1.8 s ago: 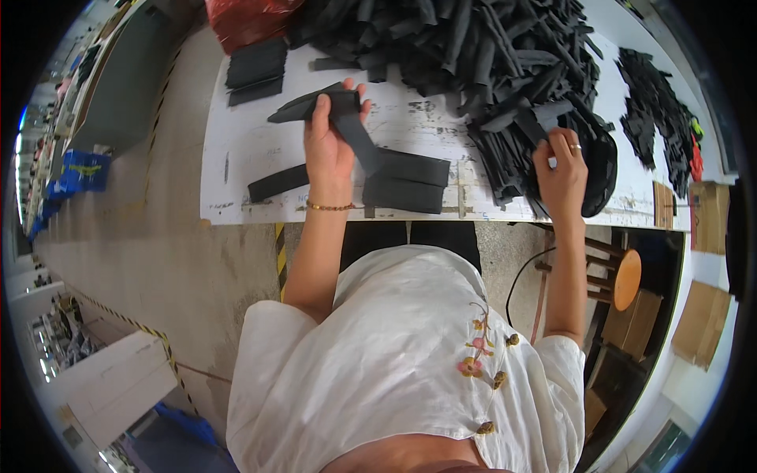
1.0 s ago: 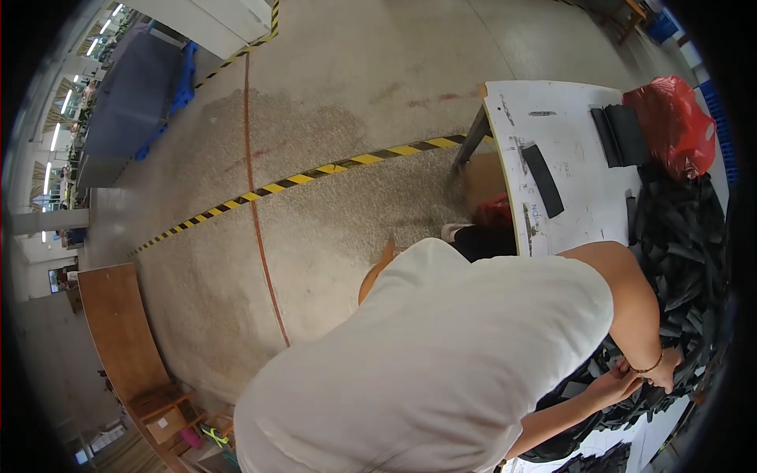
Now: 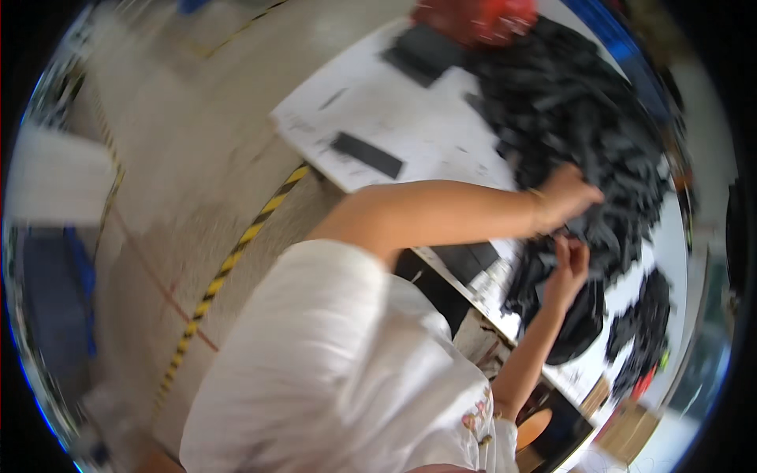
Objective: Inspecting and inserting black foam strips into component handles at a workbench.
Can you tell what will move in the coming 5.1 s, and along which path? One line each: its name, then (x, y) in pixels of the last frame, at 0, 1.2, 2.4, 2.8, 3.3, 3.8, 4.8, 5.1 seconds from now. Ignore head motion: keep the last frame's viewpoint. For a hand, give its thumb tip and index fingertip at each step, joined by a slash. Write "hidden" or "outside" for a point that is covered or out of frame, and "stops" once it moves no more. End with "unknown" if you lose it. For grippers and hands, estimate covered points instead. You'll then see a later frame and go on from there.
black fabric handle sleeve: hidden (465, 173) (465, 169) (466, 180) (475, 186) (476, 187) (476, 200) (458, 172)
left hand: (594, 201)/(594, 193) (494, 176)/(494, 182) (505, 195)/(507, 207) (500, 196)/(506, 207) (501, 178)/(513, 184) (499, 179)/(513, 185) (478, 164)/(483, 166) (454, 143)/(459, 145)
right hand: (562, 241)/(568, 242) (502, 237)/(509, 232) (485, 236)/(498, 232) (484, 244)/(497, 238) (499, 234)/(506, 234) (497, 231)/(505, 232) (502, 234)/(509, 231) (503, 250)/(509, 240)

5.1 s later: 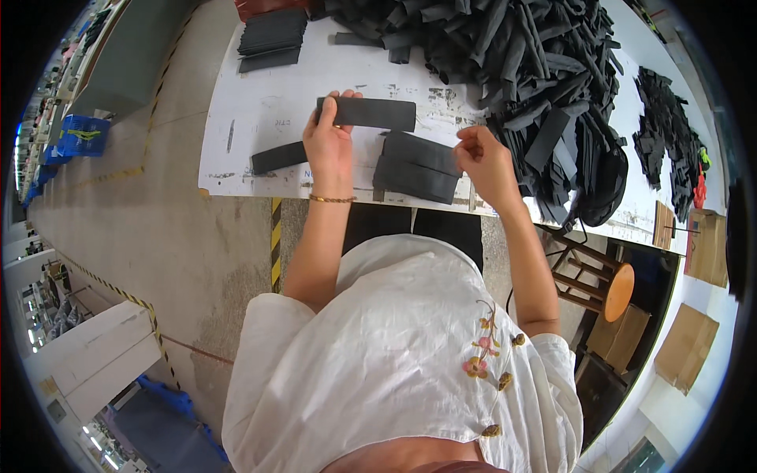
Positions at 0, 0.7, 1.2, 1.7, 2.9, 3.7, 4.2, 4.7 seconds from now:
black fabric handle sleeve: (367, 114) (431, 160) (431, 160) (431, 160) (431, 160) (431, 160) hidden hidden
black fabric handle sleeve: hidden hidden (491, 17) (444, 64) (411, 98) (386, 93) (379, 102) (382, 112)
black foam strip: (545, 138) (545, 138) (563, 123) (515, 114) (460, 125) (453, 132) (441, 144) (436, 138)
left hand: (331, 99)/(339, 96) (402, 103)/(400, 99) (521, 59)/(501, 48) (435, 69)/(441, 78) (410, 100)/(419, 97) (428, 98)/(436, 92) (419, 102)/(434, 108) (417, 103)/(435, 98)
right hand: (457, 150)/(457, 137) (504, 148)/(509, 146) (545, 126)/(558, 136) (507, 129)/(517, 122) (470, 141)/(467, 124) (447, 145)/(458, 112) (441, 164)/(448, 144) (442, 151)/(446, 143)

